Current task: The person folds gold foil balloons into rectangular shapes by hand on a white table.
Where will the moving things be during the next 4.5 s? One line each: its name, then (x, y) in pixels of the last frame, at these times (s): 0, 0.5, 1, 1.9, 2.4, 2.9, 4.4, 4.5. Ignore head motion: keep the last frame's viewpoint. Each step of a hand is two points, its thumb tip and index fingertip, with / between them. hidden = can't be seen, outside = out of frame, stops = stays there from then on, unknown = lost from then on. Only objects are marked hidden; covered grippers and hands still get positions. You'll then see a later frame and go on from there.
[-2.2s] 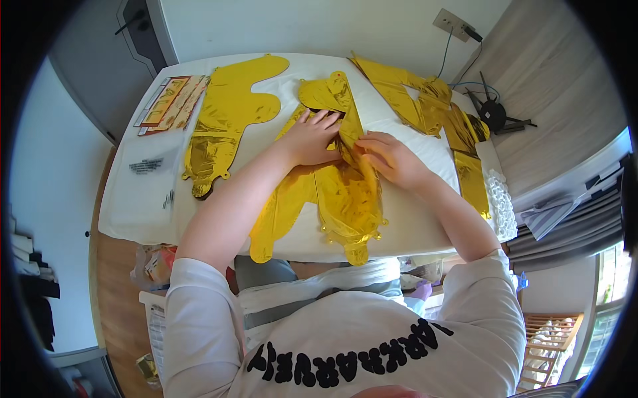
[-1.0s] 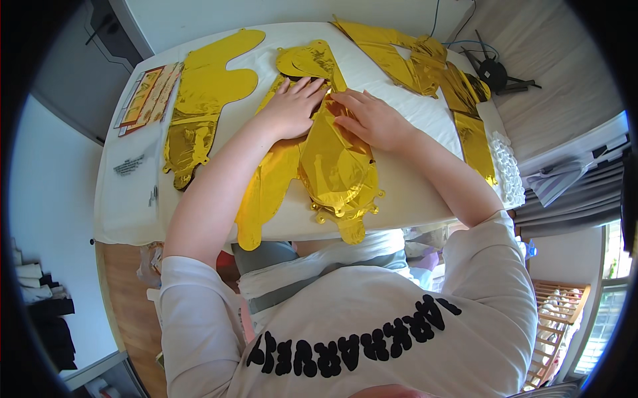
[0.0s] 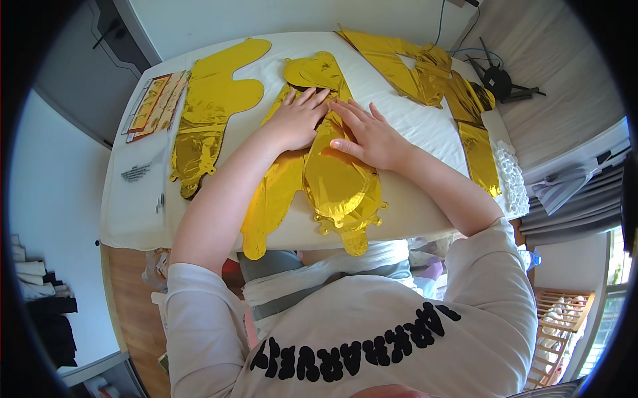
gold foil letter balloon: (324, 152) (322, 153) (318, 147) (302, 141) (295, 141) (308, 141) stops
left hand: (315, 126)/(327, 101) (322, 129)/(328, 91) (317, 110)/(321, 77) (321, 84)/(326, 79) (327, 80)/(328, 75) (329, 86)/(331, 79) (298, 222)/(297, 201) (305, 224)/(304, 203)
right hand: (330, 145)/(335, 103) (335, 161)/(329, 107) (329, 149)/(325, 106) (316, 151)/(317, 107) unknown

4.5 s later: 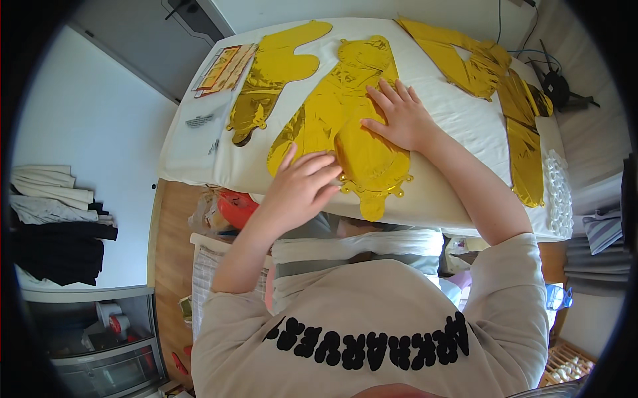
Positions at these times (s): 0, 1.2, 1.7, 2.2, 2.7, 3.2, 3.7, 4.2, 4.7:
gold foil letter balloon: (354, 117) (355, 117) (354, 117) (354, 117) (352, 118) (351, 119) (368, 120) (368, 119) (374, 120)
left hand: (333, 183)/(336, 165) (371, 170)/(355, 130) (373, 174)/(349, 115) (373, 176)/(341, 111) (275, 188)/(266, 205) (276, 178)/(274, 181) (354, 175)/(346, 161) (347, 104)/(349, 96) (353, 117)/(357, 86)

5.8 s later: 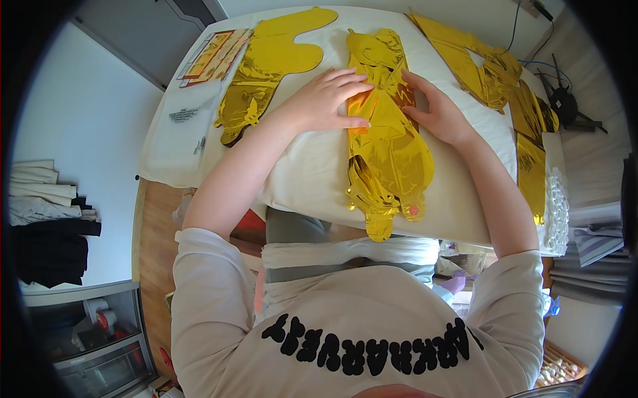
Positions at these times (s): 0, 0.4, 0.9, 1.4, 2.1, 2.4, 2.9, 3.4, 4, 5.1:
left hand: (362, 125)/(369, 84) (360, 128)/(370, 85) (359, 124)/(372, 85) (360, 123)/(372, 85) (349, 78)/(344, 67) (350, 84)/(349, 69) (351, 84)/(349, 64) (360, 111)/(362, 77) (366, 132)/(371, 91) (364, 131)/(377, 97)
right hand: (406, 108)/(404, 71) (403, 109)/(392, 81) (370, 167)/(355, 156) (369, 165)/(352, 156) (364, 169)/(348, 159) (363, 171)/(348, 161) (365, 174)/(350, 162) (366, 173)/(347, 161) (383, 152)/(366, 138) (369, 159)/(356, 149)

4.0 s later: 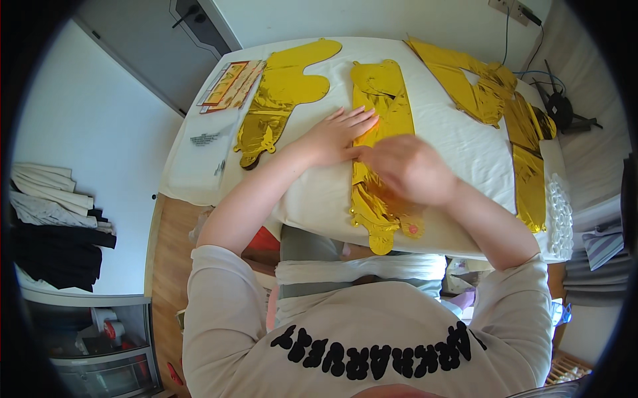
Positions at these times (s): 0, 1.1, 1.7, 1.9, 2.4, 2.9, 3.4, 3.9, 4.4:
left hand: (372, 155)/(375, 117) (370, 154)/(381, 122) (364, 143)/(381, 117) (360, 109)/(365, 89) (356, 122)/(357, 100) (355, 121)/(356, 89) (364, 118)/(367, 88) (380, 154)/(395, 127) (389, 170)/(394, 127)
right hand: (386, 172)/(370, 160) (373, 179)/(362, 170) (372, 193)/(358, 183) (372, 193)/(357, 184) (369, 195)/(356, 184) (368, 195)/(355, 184) (367, 194)/(355, 184) (369, 195)/(356, 188) (417, 146)/(409, 115)

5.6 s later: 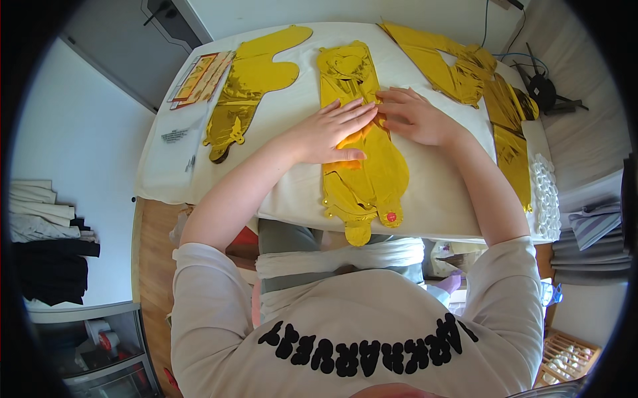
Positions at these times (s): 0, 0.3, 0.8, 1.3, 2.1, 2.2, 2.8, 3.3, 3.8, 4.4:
left hand: (362, 158)/(374, 110) (363, 161)/(375, 113) (366, 165)/(376, 117) (365, 174)/(376, 116) (355, 180)/(379, 117) (353, 175)/(379, 118) (355, 176)/(377, 117) (363, 180)/(378, 118) (359, 182)/(379, 119) (362, 148)/(380, 120)
right hand: (389, 125)/(378, 107) (387, 122)/(377, 94) (392, 118)/(398, 108) (401, 162)/(398, 164) (389, 160)/(386, 156) (381, 161)/(384, 157) (372, 171)/(373, 161) (371, 172)/(377, 159) (383, 178)/(381, 169) (398, 185)/(375, 153)

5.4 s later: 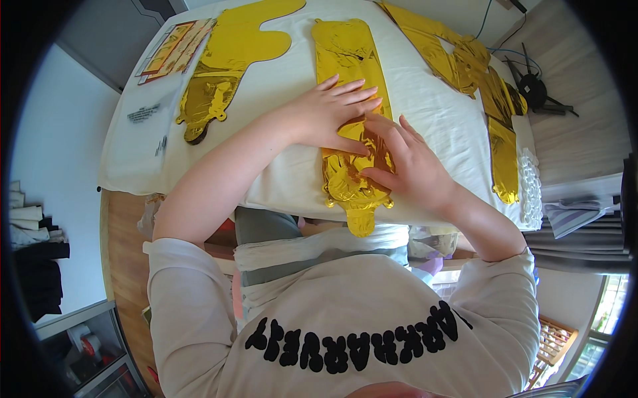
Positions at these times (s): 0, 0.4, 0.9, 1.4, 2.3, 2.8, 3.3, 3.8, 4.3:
gold foil letter balloon: (356, 116) (357, 116) (356, 117) (356, 116) (356, 116) (359, 132) (363, 137) stops
right hand: (369, 171)/(369, 126) (372, 182)/(379, 135) (370, 185)/(386, 121) (371, 189)/(383, 124) (396, 136)/(388, 115) (399, 156)/(393, 129) (407, 166)/(396, 145) (401, 166)/(395, 145) (400, 175)/(396, 145)

